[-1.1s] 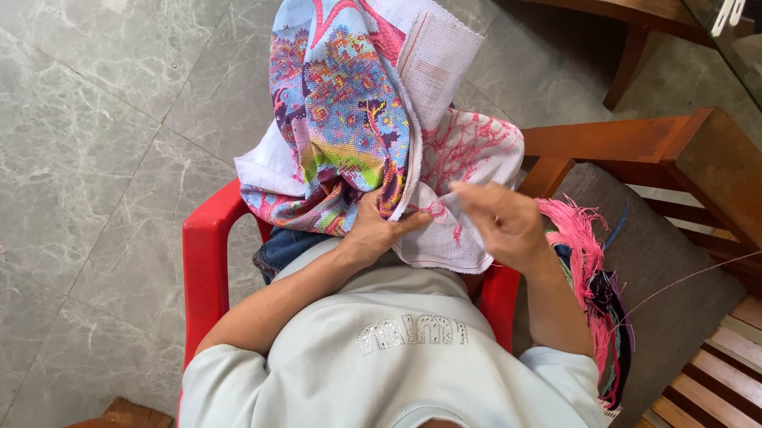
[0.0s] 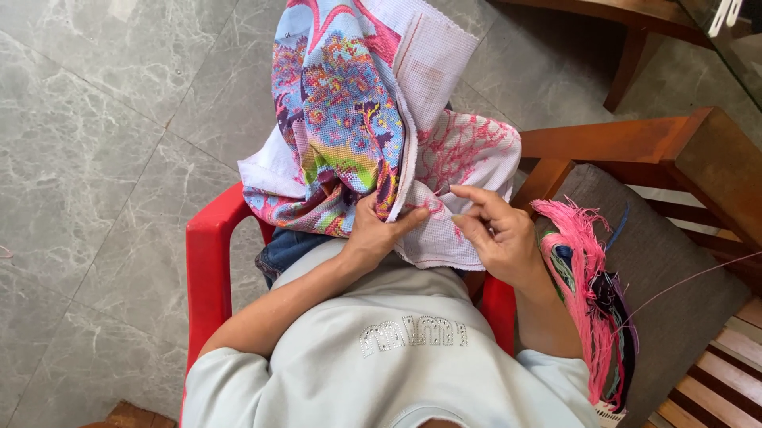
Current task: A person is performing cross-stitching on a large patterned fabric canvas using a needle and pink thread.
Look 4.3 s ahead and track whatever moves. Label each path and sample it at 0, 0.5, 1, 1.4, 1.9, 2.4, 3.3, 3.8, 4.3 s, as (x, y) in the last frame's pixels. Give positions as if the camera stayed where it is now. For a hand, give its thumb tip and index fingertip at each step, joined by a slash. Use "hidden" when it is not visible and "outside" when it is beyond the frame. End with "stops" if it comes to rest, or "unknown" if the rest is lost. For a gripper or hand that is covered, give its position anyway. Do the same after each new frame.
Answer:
patterned cross-stitch fabric: (369, 143) (325, 171) (291, 228) (285, 243) (284, 250) (319, 152) (370, 135) stops
left hand: (429, 215)/(415, 203) (370, 239)/(322, 211) (355, 274)/(308, 260) (344, 281)/(299, 268) (346, 293)/(307, 282) (378, 227)/(350, 208) (424, 194)/(430, 185) (422, 203)/(431, 200) (423, 202)/(426, 202)
right hand: (457, 216)/(451, 191) (542, 105)/(532, 101) (510, 144)/(500, 161) (604, 17)/(593, 13) (594, 2)/outside unknown

